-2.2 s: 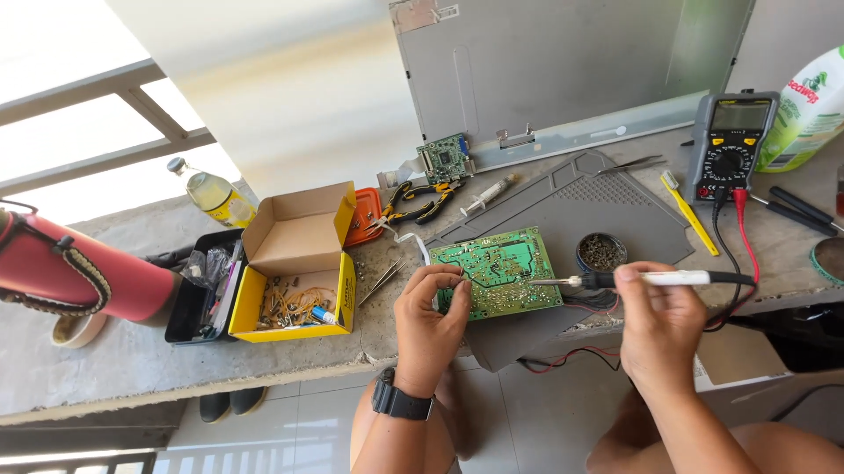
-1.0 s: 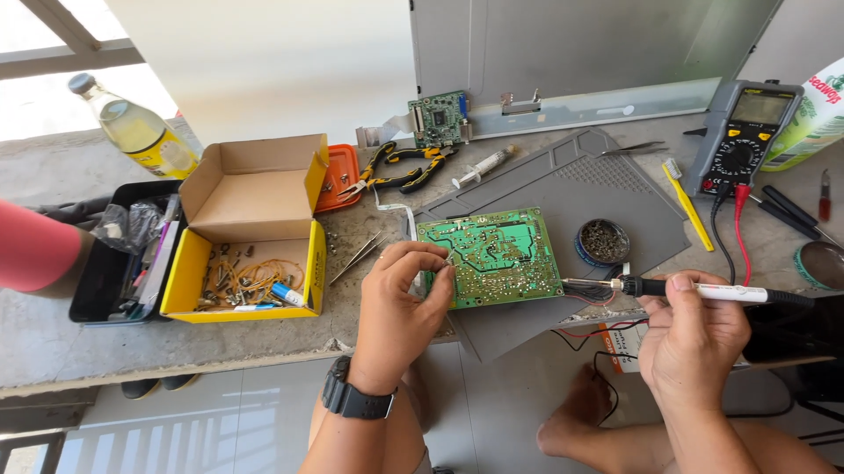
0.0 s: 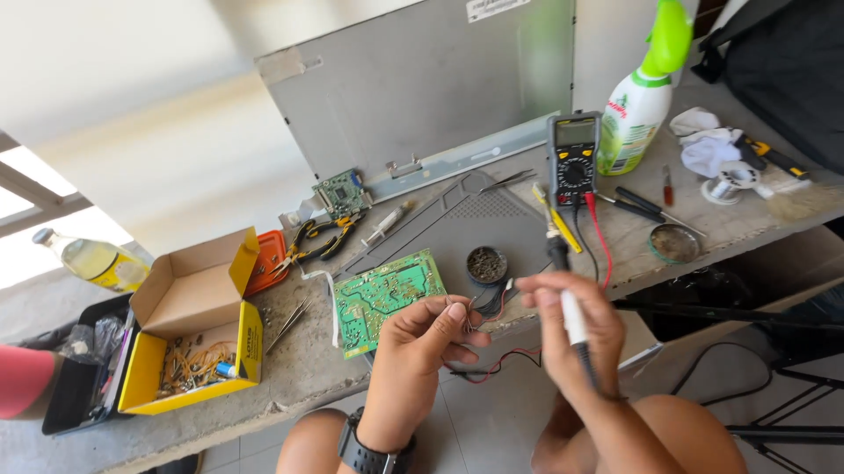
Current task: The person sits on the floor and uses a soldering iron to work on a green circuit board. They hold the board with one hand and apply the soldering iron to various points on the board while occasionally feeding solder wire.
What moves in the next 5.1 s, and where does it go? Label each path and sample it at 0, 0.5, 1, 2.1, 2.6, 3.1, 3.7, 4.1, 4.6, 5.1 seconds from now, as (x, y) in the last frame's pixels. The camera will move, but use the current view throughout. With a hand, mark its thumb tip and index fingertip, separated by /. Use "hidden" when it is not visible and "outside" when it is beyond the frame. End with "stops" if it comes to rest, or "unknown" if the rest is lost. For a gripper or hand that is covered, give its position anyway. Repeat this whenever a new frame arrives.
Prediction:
white and black soldering iron: (568, 296) (561, 317) (532, 308) (591, 268) (573, 255) (550, 261) (597, 253) (602, 253) (567, 268) (544, 286)
thin solder wire: (471, 308) (505, 312) (486, 333) (459, 287) (425, 237) (443, 233) (464, 236) (460, 232) (386, 271) (373, 322)
left hand: (460, 309)/(473, 311) (501, 324)/(511, 327) (485, 351)/(477, 346) (444, 304)/(450, 295) (437, 255)/(431, 262) (446, 248)/(440, 255) (459, 251)/(451, 254) (457, 244)/(449, 250) (386, 282)/(383, 280) (375, 315)/(375, 317)
right hand: (545, 290)/(539, 282) (517, 325)/(529, 314) (502, 327)/(519, 307) (583, 274)/(569, 252) (556, 259)/(557, 247) (533, 263)/(537, 254) (577, 253)/(581, 241) (582, 249)/(584, 239) (550, 269)/(546, 259) (526, 289)/(527, 278)

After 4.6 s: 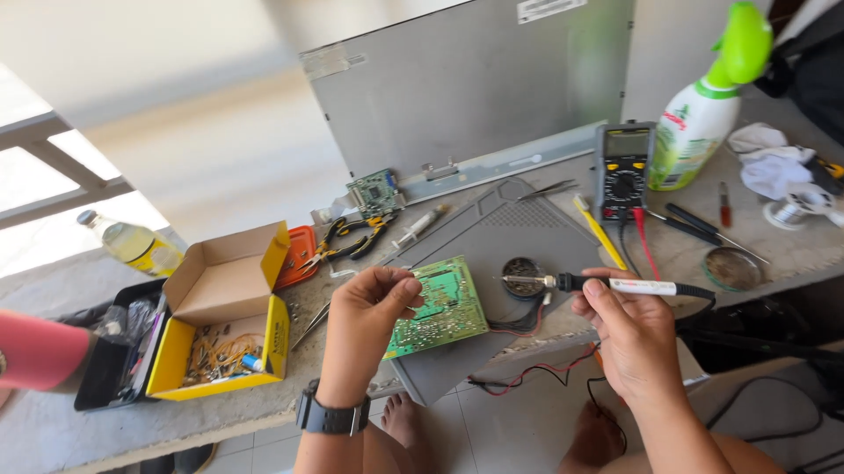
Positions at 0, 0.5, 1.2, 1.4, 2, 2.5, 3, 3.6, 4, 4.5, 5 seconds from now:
white and black soldering iron: (609, 284) (583, 301) (563, 295) (561, 295) (557, 295) (557, 291) (550, 294) stops
thin solder wire: (417, 274) (400, 326) (409, 308) (416, 303) stops
left hand: (416, 285)/(413, 283) (402, 319)/(402, 320) (410, 311)/(404, 314) (416, 309)/(413, 308) stops
right hand: (591, 284)/(586, 273) (563, 303)/(564, 292) (543, 291)/(550, 290) (540, 290)/(548, 288) (536, 288)/(545, 289) (538, 287)/(546, 286) (531, 289)/(537, 292) stops

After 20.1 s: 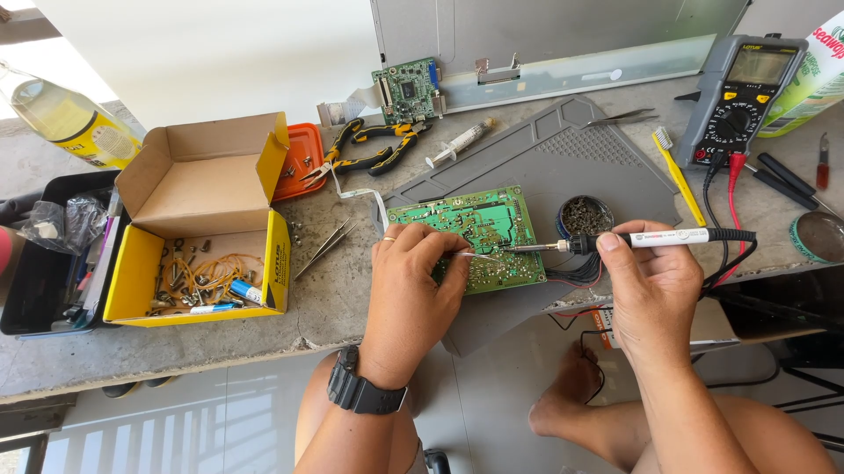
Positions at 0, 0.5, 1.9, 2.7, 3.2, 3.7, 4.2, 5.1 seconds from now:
white and black soldering iron: (630, 240) (633, 240) (632, 223) (627, 224) (626, 224) (637, 231) stops
right hand: (607, 237)/(617, 235) (608, 236)/(617, 234) (609, 216)/(617, 216) (605, 217)/(612, 218) (601, 219)/(608, 219) (618, 225)/(624, 225) (610, 226)/(616, 226) (611, 223)/(618, 224)

